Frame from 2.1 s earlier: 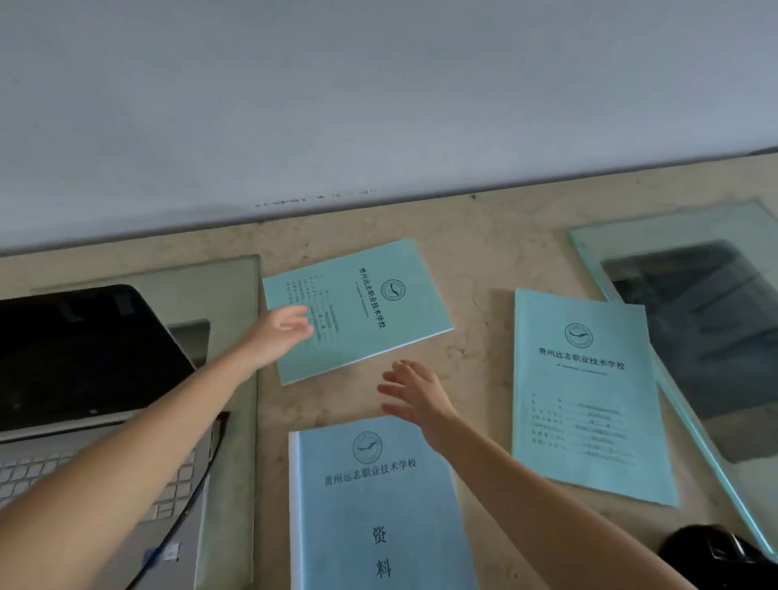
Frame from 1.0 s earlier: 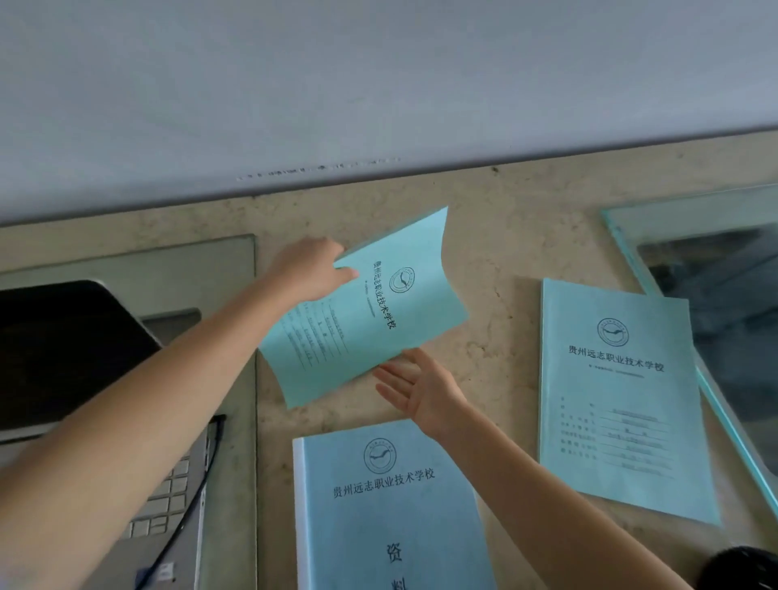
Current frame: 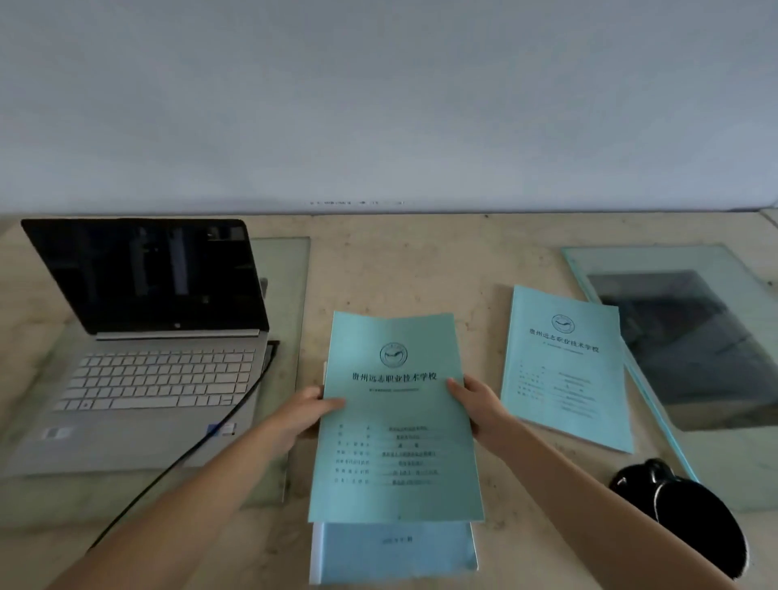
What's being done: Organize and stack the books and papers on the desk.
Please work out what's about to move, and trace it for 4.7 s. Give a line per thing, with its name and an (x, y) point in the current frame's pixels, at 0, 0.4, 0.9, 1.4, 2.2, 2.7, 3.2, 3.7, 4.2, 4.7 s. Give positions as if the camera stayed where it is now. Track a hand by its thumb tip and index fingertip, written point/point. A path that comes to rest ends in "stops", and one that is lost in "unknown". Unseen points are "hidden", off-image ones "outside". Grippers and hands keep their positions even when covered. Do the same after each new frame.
teal booklet: (395, 416) (390, 459) (395, 460) (395, 460) (386, 463) (346, 478) stops
teal booklet: (566, 364) (566, 364) (566, 364) (566, 364) (566, 364) (566, 364) (562, 361) (565, 366) (537, 367) (429, 426)
left hand: (346, 402)/(344, 401) (337, 446)/(336, 455) (332, 450)/(314, 469) (326, 449)/(321, 451) (327, 440)/(311, 445) (459, 355)/(442, 342) (522, 340)/(502, 331) (517, 350)/(508, 336) (485, 355)/(476, 337) (368, 419)/(366, 399)
right hand: (446, 380)/(436, 385) (435, 421)/(425, 426) (451, 432)/(445, 425) (459, 445)/(453, 432) (470, 439)/(465, 420) (618, 371)/(619, 366) (630, 373)/(617, 366) (624, 371)/(610, 367) (597, 364)/(589, 353) (489, 413)/(482, 401)

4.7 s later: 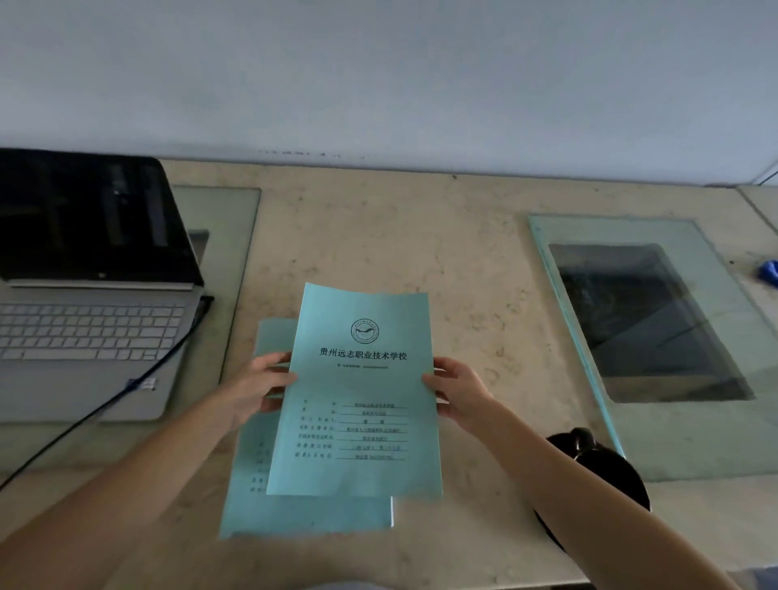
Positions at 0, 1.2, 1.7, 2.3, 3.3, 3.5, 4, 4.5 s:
teal booklet: (361, 389) (331, 418) (329, 418) (338, 416) (331, 310) (330, 308) (332, 303) (337, 306)
left hand: (296, 380)/(300, 359) (247, 415)/(247, 393) (268, 389)/(267, 388) (293, 389)/(267, 372) (232, 328)/(249, 282) (235, 325)/(248, 273) (250, 317)/(253, 273) (236, 318)/(247, 288)
right hand: (423, 378)/(418, 366) (386, 407)/(383, 391) (379, 419)/(383, 397) (386, 417)/(386, 396) (370, 314)/(378, 295) (364, 307)/(372, 292) (335, 290)/(351, 265) (378, 308)/(370, 289)

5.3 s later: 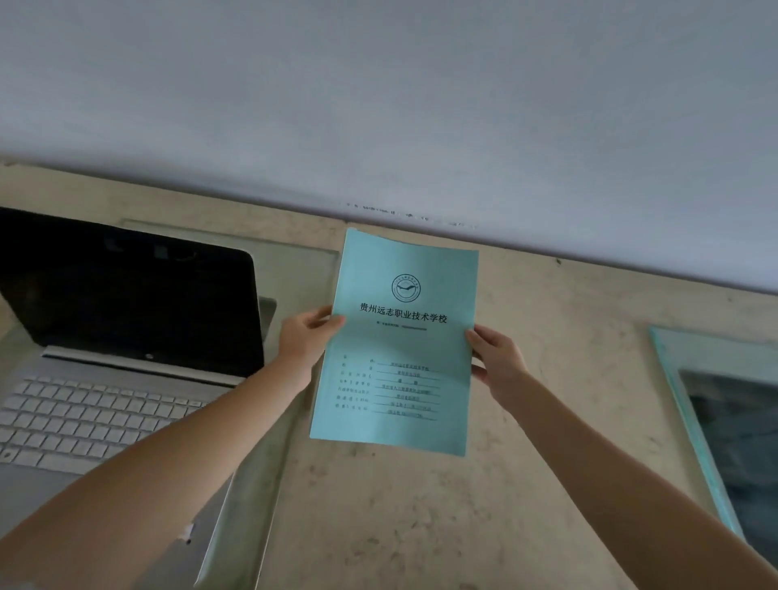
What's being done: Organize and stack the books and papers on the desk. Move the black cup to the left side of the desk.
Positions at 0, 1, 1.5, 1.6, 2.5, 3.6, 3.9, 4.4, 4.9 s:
teal booklet: (399, 341) (397, 288) (400, 277) stops
left hand: (343, 321)/(336, 310) (347, 276)/(354, 279) (418, 320)/(413, 304) (455, 350)/(455, 333) outside outside outside outside outside
right hand: (465, 333)/(456, 326) (454, 287)/(447, 285) (498, 340)/(506, 335) (533, 372)/(540, 361) outside outside outside outside outside

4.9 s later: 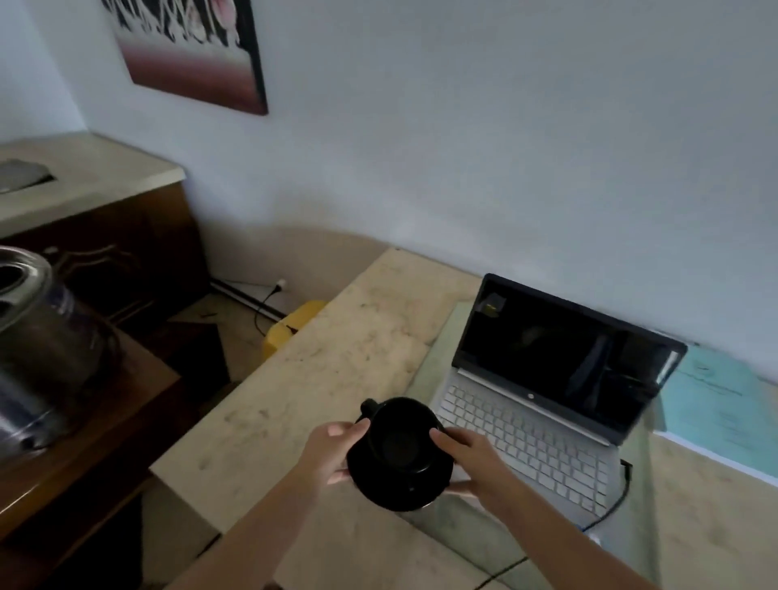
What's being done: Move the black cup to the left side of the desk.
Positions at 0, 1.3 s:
black cup with saucer: (400, 451) (397, 254)
left hand: (368, 418)/(367, 427) (388, 239)/(388, 246)
right hand: (426, 434)/(429, 438) (415, 251)/(412, 256)

